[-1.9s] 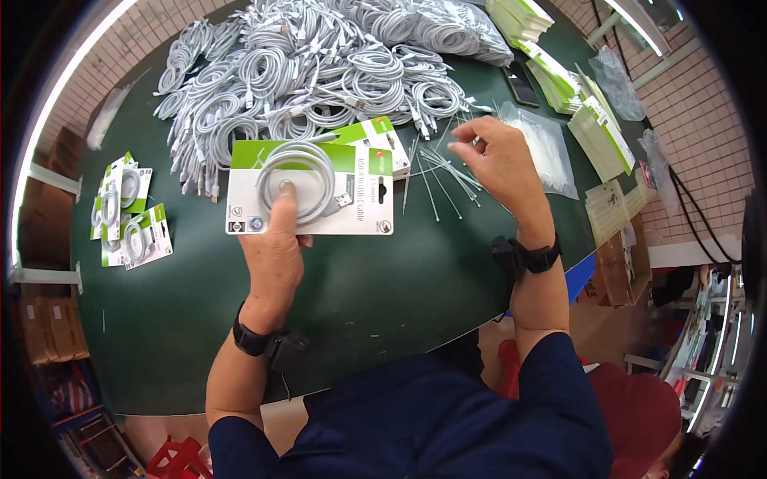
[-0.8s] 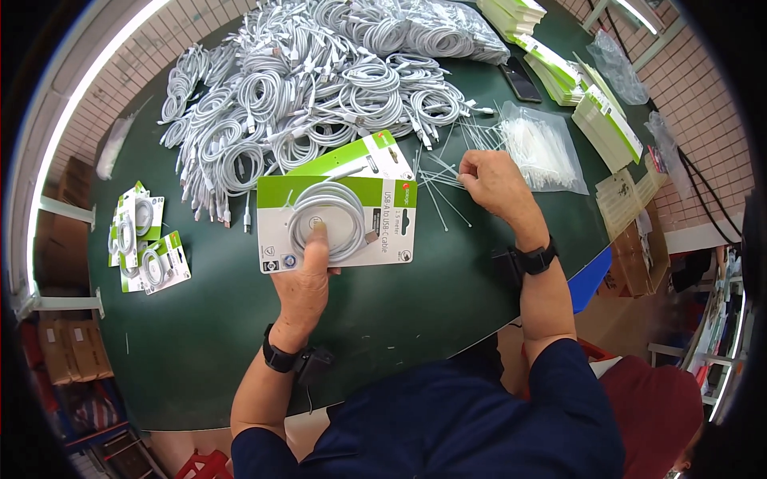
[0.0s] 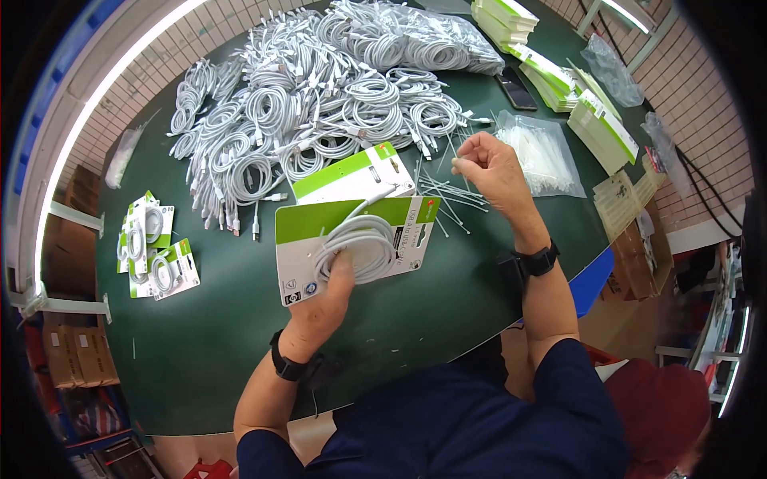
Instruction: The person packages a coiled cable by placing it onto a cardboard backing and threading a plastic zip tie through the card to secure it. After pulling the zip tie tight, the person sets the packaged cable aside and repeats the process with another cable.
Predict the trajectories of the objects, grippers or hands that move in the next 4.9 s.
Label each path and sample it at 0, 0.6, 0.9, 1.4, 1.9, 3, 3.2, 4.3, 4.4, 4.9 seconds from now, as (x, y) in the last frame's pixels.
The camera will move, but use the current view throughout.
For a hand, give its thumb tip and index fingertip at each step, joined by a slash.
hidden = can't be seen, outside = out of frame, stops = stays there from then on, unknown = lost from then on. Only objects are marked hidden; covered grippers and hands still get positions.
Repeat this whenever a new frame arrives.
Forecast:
green and white backing card: (356, 248) (414, 316) (423, 329) (433, 347) (433, 349) (358, 196) (361, 189) (357, 194) (360, 193) (362, 198)
coiled white cable: (358, 248) (467, 287) (476, 298) hidden hidden (359, 195) (358, 190) (358, 194) (362, 195) (370, 199)
white zip tie: (454, 156) (430, 220) (420, 219) (450, 279) (449, 303) hidden hidden (379, 276) (385, 276) (399, 264)
left hand: (340, 253)/(330, 234) (393, 323)/(403, 301) (400, 329)/(409, 311) (407, 342)/(419, 323) (405, 342)/(421, 322) (350, 199)/(340, 185) (353, 197)/(343, 183) (352, 201)/(341, 190) (354, 202)/(343, 190) (364, 212)/(357, 198)
right hand: (456, 162)/(456, 160) (414, 199)/(403, 193) (415, 233)/(402, 220) (419, 298)/(408, 283) (423, 306)/(411, 303) (391, 245)/(379, 241) (390, 241)/(378, 236) (384, 269)/(374, 267) (385, 262)/(372, 262) (387, 241)/(378, 238)

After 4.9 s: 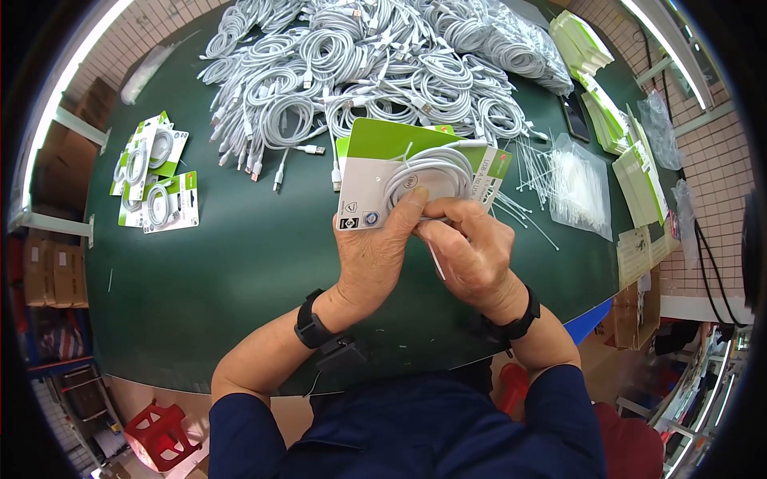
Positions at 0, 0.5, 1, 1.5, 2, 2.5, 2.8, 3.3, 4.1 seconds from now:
white zip tie: (434, 257) (435, 267) (428, 277) (437, 279) (454, 210) (438, 210) (439, 234) stops
left hand: (418, 193)/(412, 175) (414, 194)/(404, 164) (406, 189)/(395, 160) (407, 190)/(391, 161) (422, 197)/(415, 170) (421, 193)/(420, 172) (419, 193)/(415, 170) stops
right hand: (429, 231)/(424, 225) (430, 235)/(434, 227) (425, 250)/(431, 243) (415, 246)/(428, 245) (444, 212)/(454, 212) (455, 206)/(447, 186) (456, 233)/(446, 223) (454, 237)/(449, 228) (447, 232)/(443, 227)

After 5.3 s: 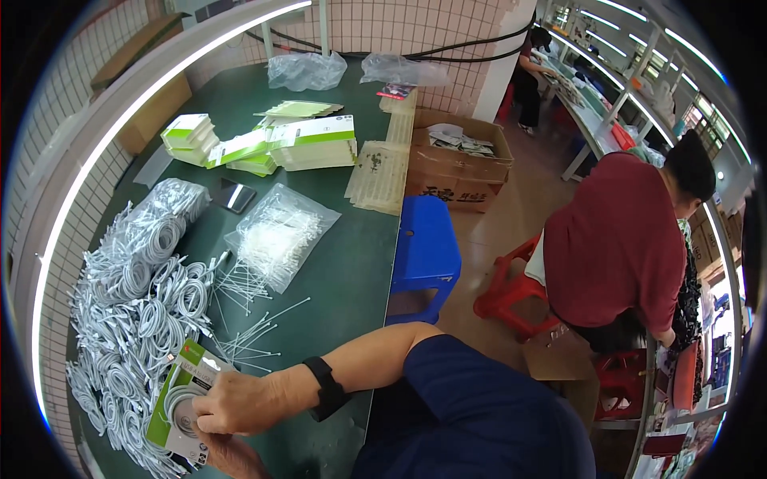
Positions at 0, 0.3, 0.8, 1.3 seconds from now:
green and white backing card: (187, 401) (186, 407) (196, 407) (211, 401)
coiled white cable: (183, 408) (185, 413) (192, 416) (212, 410)
left hand: (193, 426)/(193, 411) (192, 427)/(186, 409) (216, 432)/(192, 420) (227, 427)/(215, 412)
right hand: (222, 428)/(220, 421) (218, 428)/(217, 421) (202, 383)/(192, 375) (205, 403)/(202, 411)

